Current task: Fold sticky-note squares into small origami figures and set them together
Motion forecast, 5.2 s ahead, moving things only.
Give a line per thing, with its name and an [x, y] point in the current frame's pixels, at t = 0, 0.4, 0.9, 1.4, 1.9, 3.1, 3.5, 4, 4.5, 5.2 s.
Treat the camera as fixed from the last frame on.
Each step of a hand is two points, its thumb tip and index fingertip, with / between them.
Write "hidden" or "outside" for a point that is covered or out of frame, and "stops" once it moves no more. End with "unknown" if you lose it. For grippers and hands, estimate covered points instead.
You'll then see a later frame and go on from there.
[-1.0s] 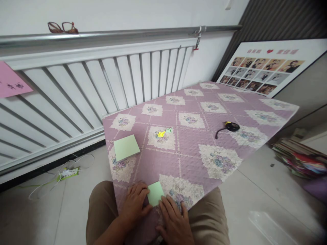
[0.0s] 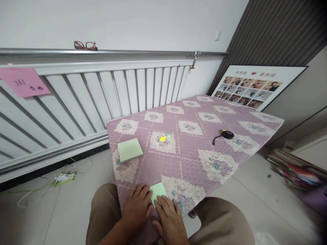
left hand: [149, 204]/[153, 192] [143, 194]/[146, 187] [148, 190]/[149, 188] [148, 188]/[149, 188] [152, 188]/[153, 186] [151, 201]/[153, 200] [155, 220]/[161, 208] stops
right hand: [158, 216]/[153, 201] [158, 214]/[153, 201] [156, 213]/[153, 201] [157, 213]/[153, 201] [157, 213]/[153, 202] [163, 210]/[158, 205] [168, 204]/[166, 204] [160, 190]/[158, 184] [160, 190]/[158, 187] [161, 193]/[161, 196]

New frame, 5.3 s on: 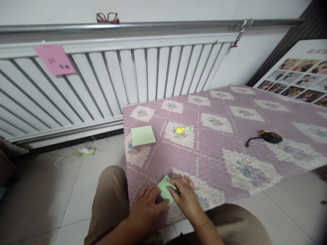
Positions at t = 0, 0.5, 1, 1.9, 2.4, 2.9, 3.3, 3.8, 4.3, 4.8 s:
left hand: [161, 210]/[169, 201] [159, 189]/[160, 185] [161, 188]/[161, 189] [162, 189]/[163, 190] [161, 190]/[164, 190] [161, 189]/[164, 190] [161, 190]/[165, 191] [161, 189]/[164, 191] [162, 189]/[164, 190] [159, 188]/[165, 185]
right hand: [170, 187]/[169, 187] [171, 187]/[170, 189] [173, 189]/[173, 190] [174, 190]/[171, 180] [175, 190]/[170, 181] [175, 189]/[170, 181] [174, 190]/[171, 186] [173, 188]/[168, 180] [171, 187]/[170, 188] [173, 190]/[172, 190]

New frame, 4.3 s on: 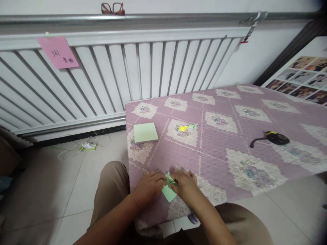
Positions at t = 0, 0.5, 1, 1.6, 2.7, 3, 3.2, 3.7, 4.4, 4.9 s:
left hand: [163, 186]/[166, 186] [161, 185]/[167, 182] [166, 185]/[167, 183] [167, 186]/[169, 187] [166, 189]/[170, 190] [161, 185]/[163, 186] [158, 183]/[159, 185] [157, 182]/[158, 185] [155, 187]/[158, 186] [156, 183]/[158, 184]
right hand: [173, 184]/[172, 185] [175, 187]/[174, 187] [175, 187]/[175, 189] [177, 189]/[177, 192] [179, 190]/[177, 192] [175, 189]/[175, 191] [175, 188]/[175, 190] [177, 187]/[174, 189] [178, 189]/[174, 192] [178, 189]/[175, 192]

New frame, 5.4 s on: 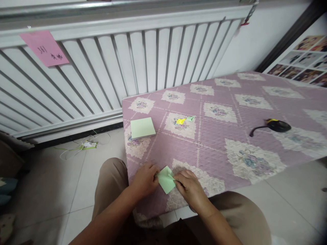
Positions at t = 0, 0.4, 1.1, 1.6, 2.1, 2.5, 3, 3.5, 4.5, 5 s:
left hand: [155, 176]/[158, 176] [163, 177]/[165, 174] [160, 176]/[162, 179] [157, 177]/[156, 179] [156, 179]/[155, 182] [156, 180]/[156, 182] [156, 183]/[158, 181] [160, 189]/[168, 181] [162, 190]/[169, 182] [153, 186]/[160, 178]
right hand: [175, 180]/[173, 181] [177, 180]/[174, 171] [177, 180]/[175, 182] [177, 181]/[174, 182] [177, 183]/[173, 183] [177, 183]/[173, 184] [178, 185]/[172, 182] [180, 186]/[173, 181] [180, 191]/[175, 183] [169, 190]/[166, 182]

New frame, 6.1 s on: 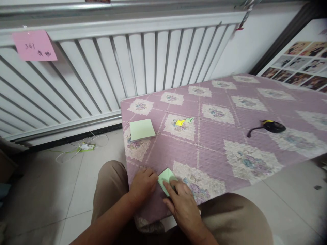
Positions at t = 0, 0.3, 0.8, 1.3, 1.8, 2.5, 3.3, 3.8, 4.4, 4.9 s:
left hand: [156, 178]/[156, 180] [155, 179]/[155, 181] [153, 183]/[158, 180] [153, 186]/[159, 181] [154, 186]/[156, 181] [160, 187]/[164, 181] [167, 210]/[171, 190] [167, 211]/[172, 194] [166, 210]/[172, 194] [165, 206]/[168, 186]
right hand: [166, 195]/[163, 181] [161, 199]/[161, 181] [160, 199]/[160, 181] [160, 198]/[161, 180] [162, 198]/[163, 181] [167, 198]/[167, 184] [173, 200]/[171, 184] [177, 177]/[175, 167] [176, 182]/[174, 183] [177, 188]/[172, 186]

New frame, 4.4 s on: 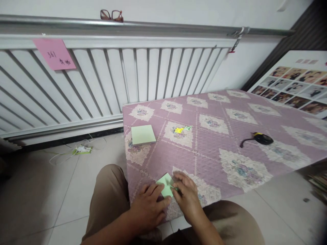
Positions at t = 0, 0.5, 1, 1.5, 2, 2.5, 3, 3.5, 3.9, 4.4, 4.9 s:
left hand: [165, 214]/[171, 198] [164, 211]/[167, 191] [166, 212]/[170, 193] [166, 213]/[171, 196] [165, 214]/[171, 198] [158, 198]/[166, 187] [162, 189]/[163, 182] [162, 186]/[163, 185] [160, 185]/[159, 187] [156, 190]/[157, 192] [158, 186]/[156, 189]
right hand: [175, 187]/[173, 188] [176, 192]/[171, 190] [176, 195]/[170, 191] [170, 201]/[165, 189] [179, 203]/[175, 190] [174, 189]/[175, 182] [175, 188]/[175, 185] [174, 187]/[172, 188] [173, 187]/[170, 189] [174, 193]/[171, 194] [173, 188]/[175, 194]

